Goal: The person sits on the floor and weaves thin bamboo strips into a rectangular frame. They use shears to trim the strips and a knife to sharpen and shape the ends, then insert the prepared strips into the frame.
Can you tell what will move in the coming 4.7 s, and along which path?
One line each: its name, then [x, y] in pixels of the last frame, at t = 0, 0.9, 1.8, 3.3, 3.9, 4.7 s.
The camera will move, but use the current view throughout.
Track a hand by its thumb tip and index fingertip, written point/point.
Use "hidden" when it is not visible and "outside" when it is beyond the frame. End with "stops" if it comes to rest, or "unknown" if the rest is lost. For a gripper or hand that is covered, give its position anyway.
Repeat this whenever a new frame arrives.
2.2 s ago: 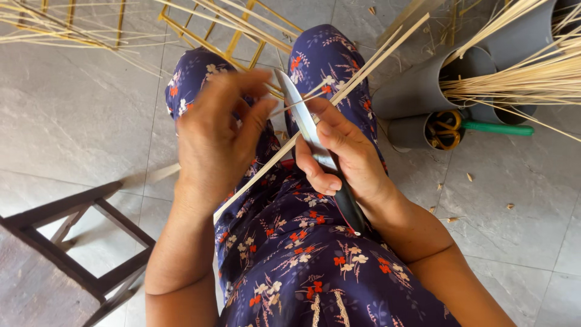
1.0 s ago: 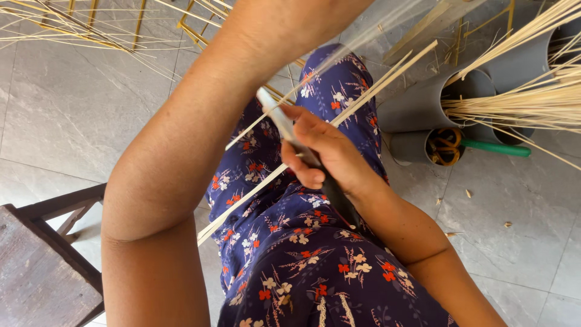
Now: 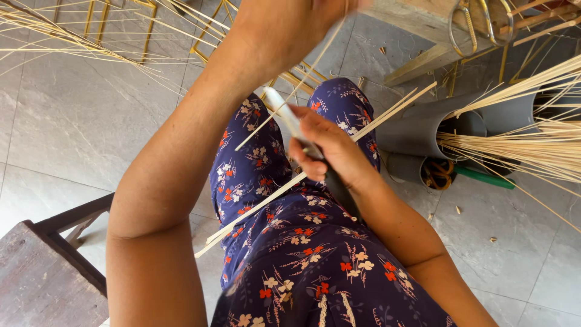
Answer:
knife with black handle: [310, 150] [294, 167] [322, 122] outside [438, 118] [387, 134]
thin split bamboo strip: [304, 78] [268, 46] [229, 59] hidden hidden hidden
flat bamboo strip: [300, 176] [300, 176] [300, 176] [317, 149] [314, 146] [308, 147]
flat bamboo strip: [302, 177] [302, 177] [302, 177] [321, 151] [315, 150] [311, 156]
left hand: [348, 11]/[326, 9] [279, 12]/[285, 14] [278, 95]/[284, 90] [314, 179]/[315, 172] [299, 163]/[307, 155] [294, 165]/[296, 166]
right hand: [305, 122]/[282, 109] [276, 144]/[259, 136] [300, 120]/[309, 113] outside [422, 102]/[414, 97] [370, 123]/[365, 123]

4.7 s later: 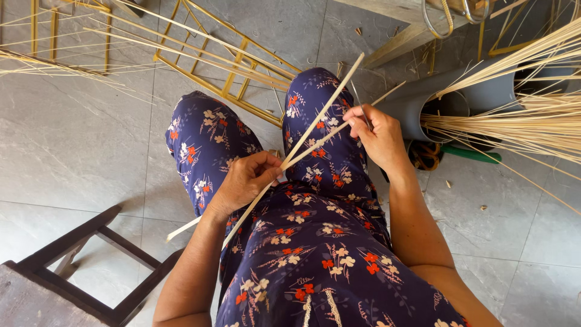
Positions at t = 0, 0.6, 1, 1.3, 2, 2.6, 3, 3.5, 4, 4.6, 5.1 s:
knife with black handle: [370, 127] [373, 135] [402, 133] [408, 124] [347, 148] [343, 164] [340, 164] [341, 162] [343, 161] [335, 160] [346, 151]
flat bamboo strip: [290, 156] [243, 117] [286, 116] [285, 119] [314, 115] [312, 120] [308, 119] [313, 116] [317, 114] [313, 111] [314, 106]
flat bamboo strip: [295, 161] [307, 174] stops
left hand: [280, 170]/[282, 170] [227, 130]/[231, 117] [258, 120]/[266, 111] [250, 124]/[256, 114] [312, 130]/[320, 98] [312, 136]/[323, 104] [307, 132]/[319, 100] [310, 127]/[318, 100] [313, 126]/[320, 102] [311, 120]/[316, 99] [305, 117]/[305, 104]
right hand: [353, 117]/[347, 117] [364, 138]/[360, 127] [422, 130]/[410, 72] [386, 116]/[374, 108] [375, 129]/[340, 78] [368, 143]/[339, 92] [365, 142]/[334, 91] [364, 137]/[335, 90] [364, 131]/[338, 85] [352, 129]/[328, 84] [364, 116]/[332, 71]

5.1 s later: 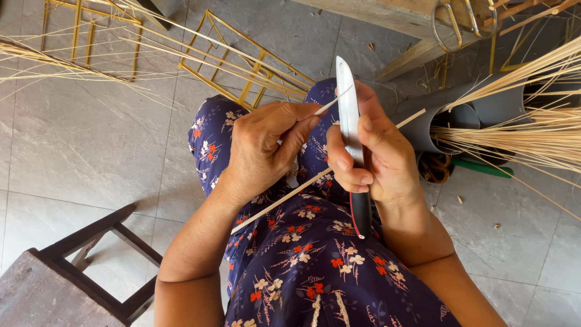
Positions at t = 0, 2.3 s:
knife with black handle: [353, 151] [291, 163]
flat bamboo strip: [325, 107] [275, 99]
left hand: [316, 118]/[316, 106] [321, 14]/[303, 7]
right hand: [371, 118]/[342, 77] [281, 135]/[268, 129]

